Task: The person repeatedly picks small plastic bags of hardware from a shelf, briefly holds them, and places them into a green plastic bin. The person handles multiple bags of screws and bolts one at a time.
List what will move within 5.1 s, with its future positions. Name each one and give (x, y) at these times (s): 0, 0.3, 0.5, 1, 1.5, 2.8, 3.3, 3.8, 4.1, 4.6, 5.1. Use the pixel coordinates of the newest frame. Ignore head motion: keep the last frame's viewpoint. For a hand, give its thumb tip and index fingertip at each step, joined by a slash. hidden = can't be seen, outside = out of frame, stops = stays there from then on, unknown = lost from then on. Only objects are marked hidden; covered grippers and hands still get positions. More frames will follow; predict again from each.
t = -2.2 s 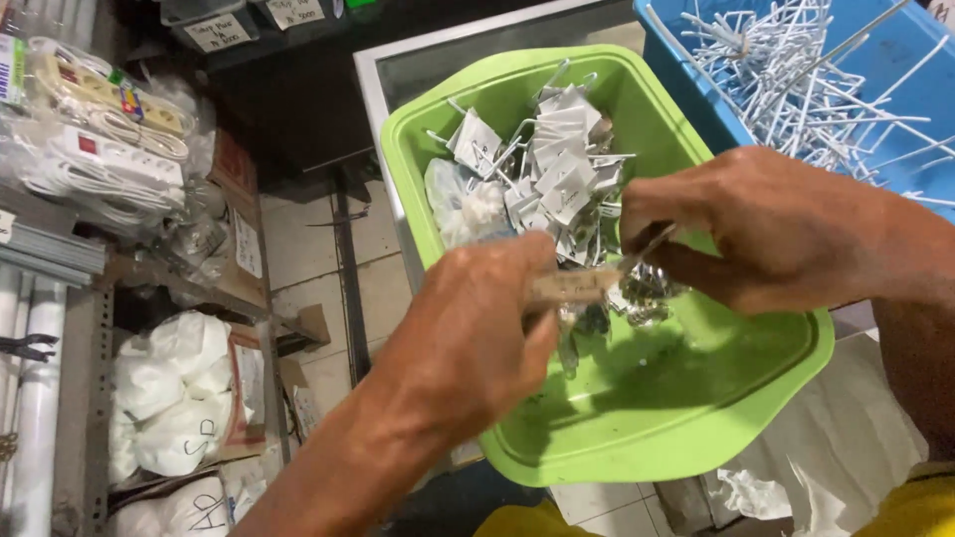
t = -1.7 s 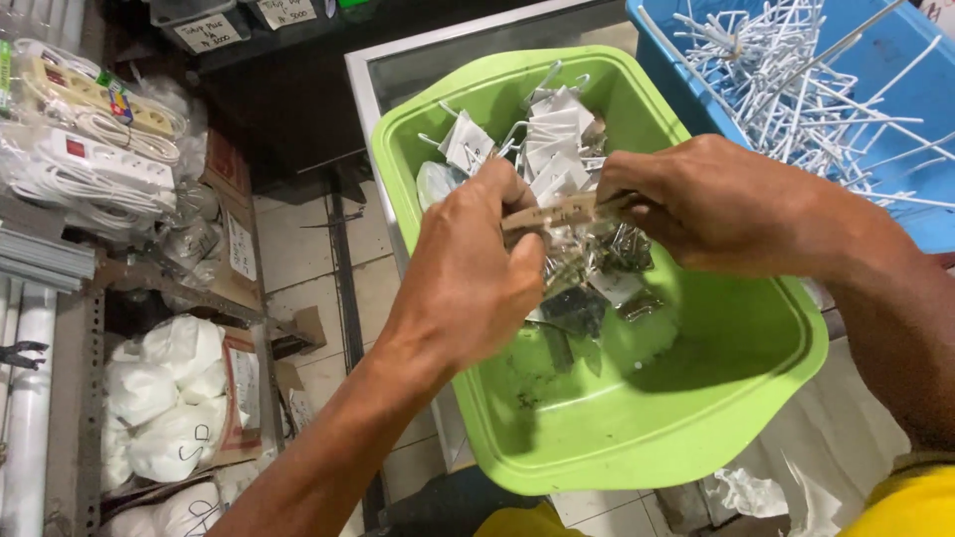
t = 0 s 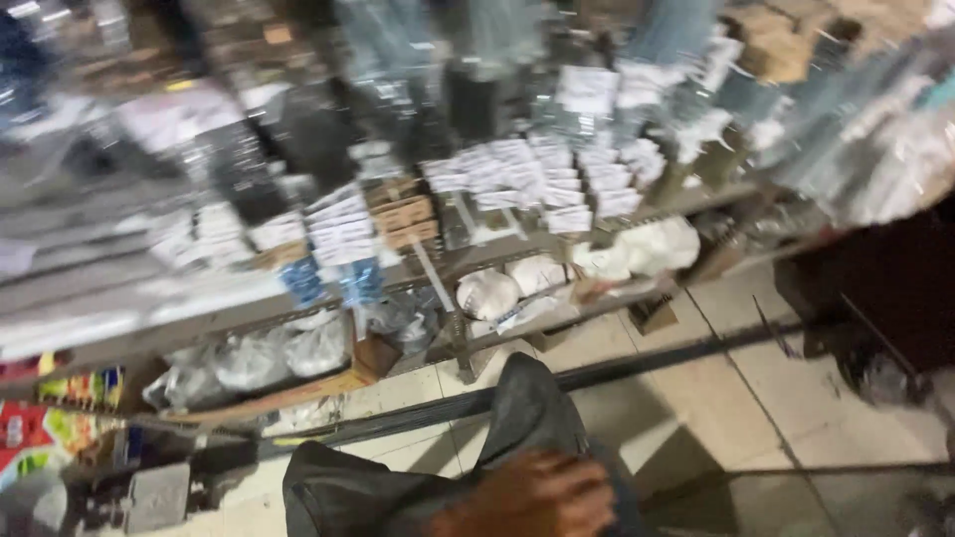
blue screw bag with brown label: (295, 273) (295, 273) (295, 273) (295, 273) (286, 291) (235, 415) (382, 419) (578, 480) outside outside outside
blue screw bag with white label: (355, 272) (355, 272) (355, 272) (355, 272) (364, 287) (384, 424) (507, 453) outside hidden outside outside
left hand: (617, 525)/(595, 515) (405, 416)/(414, 419) (331, 393)/(331, 382) (319, 303)/(308, 306) (295, 313)/(294, 325) (268, 430)/(257, 420) (384, 438)/(371, 443) (534, 367)/(574, 365) outside outside outside

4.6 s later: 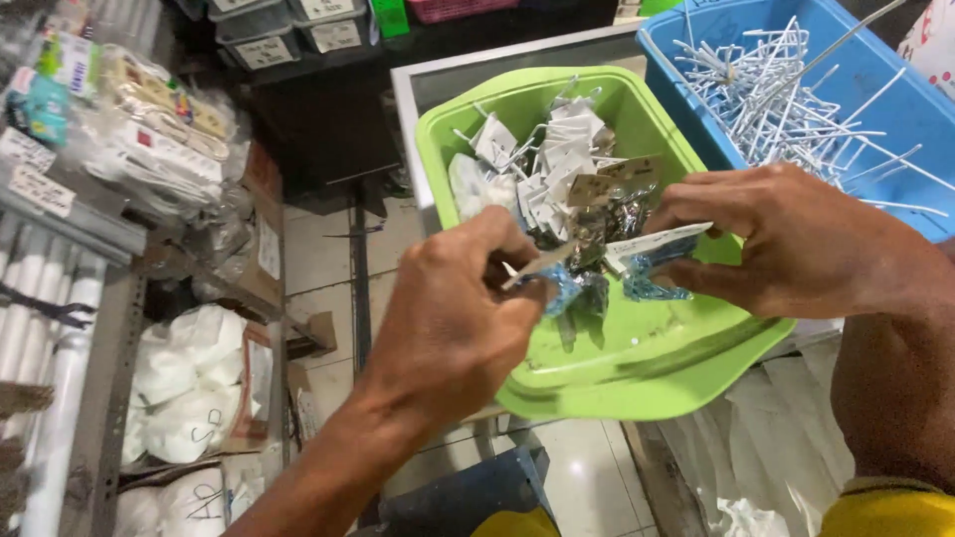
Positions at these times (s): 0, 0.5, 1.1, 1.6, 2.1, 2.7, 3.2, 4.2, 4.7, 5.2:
blue screw bag with brown label: (552, 280) (545, 256) (533, 250) (524, 246) stops
blue screw bag with white label: (654, 264) (634, 262) (625, 244) (640, 240) stops
left hand: (536, 288)/(540, 283) (507, 241)/(537, 256) (504, 239)/(523, 228) (443, 386)/(454, 375) outside outside outside outside outside outside
right hand: (661, 281)/(642, 242) (665, 257)/(630, 239) (641, 235)/(617, 215) (688, 199)/(655, 184) (443, 335)/(435, 327) outside outside outside outside outside

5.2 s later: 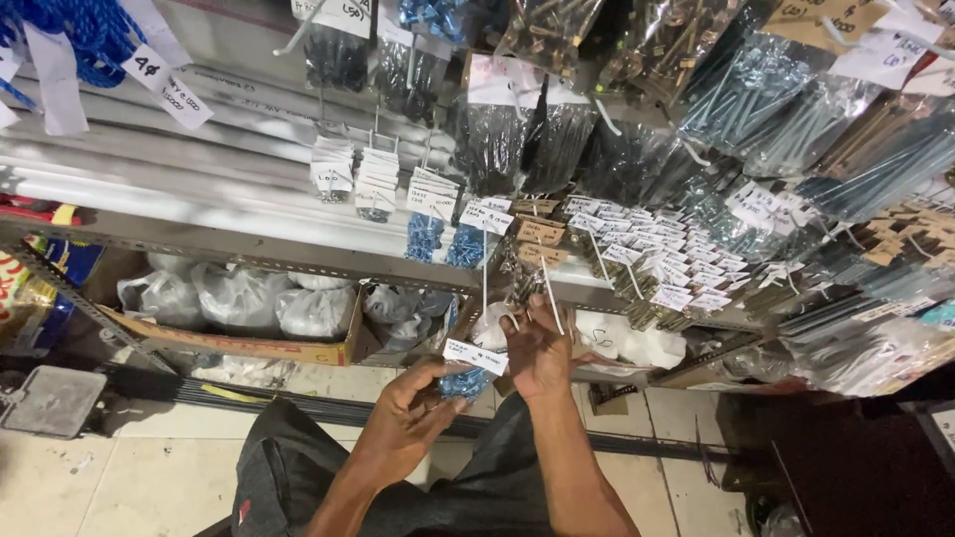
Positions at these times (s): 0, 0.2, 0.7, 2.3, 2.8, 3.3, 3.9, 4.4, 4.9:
blue screw bag with white label: (469, 371) (466, 374) (460, 405) outside outside outside outside hidden hidden
brass screw bag with brown label: (531, 279) (531, 289) (559, 371) outside outside outside outside hidden hidden
left hand: (462, 399)/(474, 370) (462, 404)/(471, 373) (459, 432)/(464, 408) outside outside outside outside outside (600, 480)/(605, 481)
right hand: (524, 311)/(540, 307) (526, 310)/(541, 295) (560, 389)/(561, 346) outside outside outside outside unknown

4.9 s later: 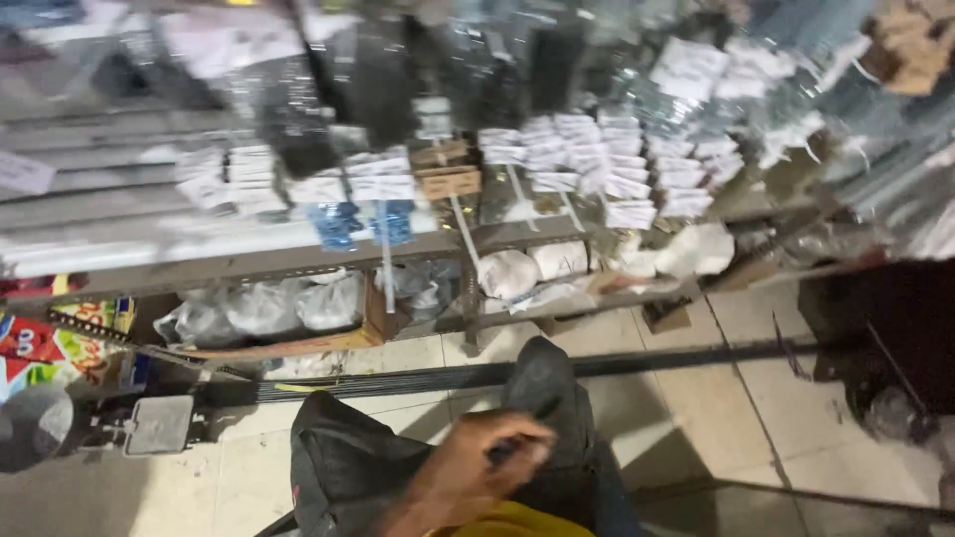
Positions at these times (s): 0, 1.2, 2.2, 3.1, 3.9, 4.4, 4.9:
blue screw bag with white label: (388, 209) (375, 234) (382, 288) (362, 410) (559, 446) (629, 456) outside
brass screw bag with brown label: (451, 197) (453, 221) (483, 303) (504, 424) (747, 493) outside hidden
left hand: (543, 446)/(555, 443) (371, 262)/(378, 270) (391, 309)/(384, 287) (358, 411)/(371, 397) (538, 424)/(551, 414) (621, 422)/(619, 428) outside

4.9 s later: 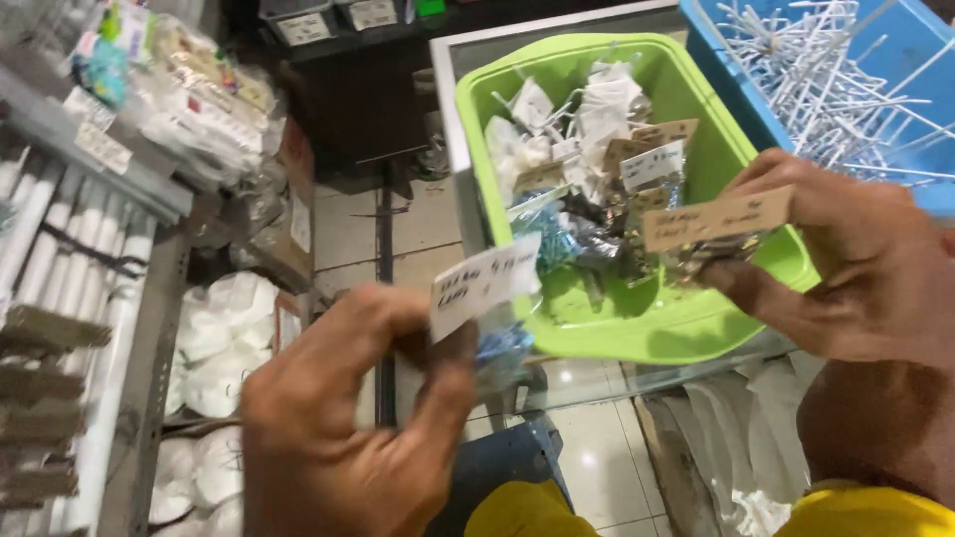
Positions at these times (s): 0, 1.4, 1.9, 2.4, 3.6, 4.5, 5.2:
blue screw bag with white label: (492, 313) (591, 235) stops
brass screw bag with brown label: (713, 239) (650, 252) stops
left hand: (469, 335)/(461, 345) (453, 389)/(450, 362) outside outside outside outside outside

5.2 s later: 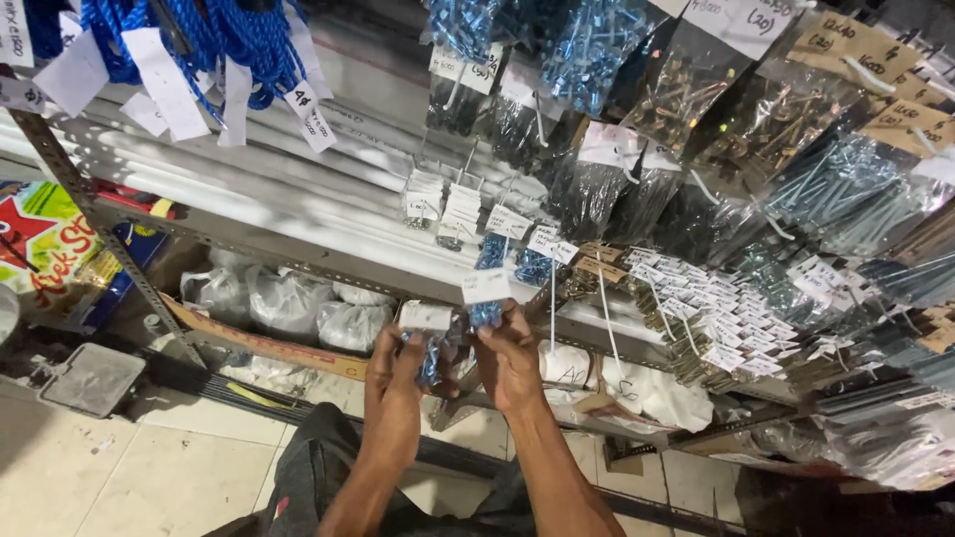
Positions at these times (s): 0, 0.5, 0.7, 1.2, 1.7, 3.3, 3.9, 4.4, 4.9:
blue screw bag with white label: (427, 340) (529, 432) (618, 472) outside outside hidden hidden hidden hidden
blue screw bag with white label: (485, 297) (563, 499) outside outside outside hidden hidden hidden hidden
brass screw bag with brown label: (592, 279) (592, 279) (592, 279) (592, 279) (592, 279) (592, 279) (592, 279) (583, 278) (600, 349)
left hand: (421, 338)/(420, 346) (527, 445)/(528, 440) (619, 482)/(614, 451) outside outside (567, 501)/(569, 497) (460, 434)/(473, 431) (499, 381)/(504, 385) (532, 279)/(521, 273)
right hand: (481, 336)/(494, 303) (551, 526)/(547, 490) outside outside outside outside (583, 338)/(612, 305) (572, 301)/(582, 294) (594, 381)/(602, 346)

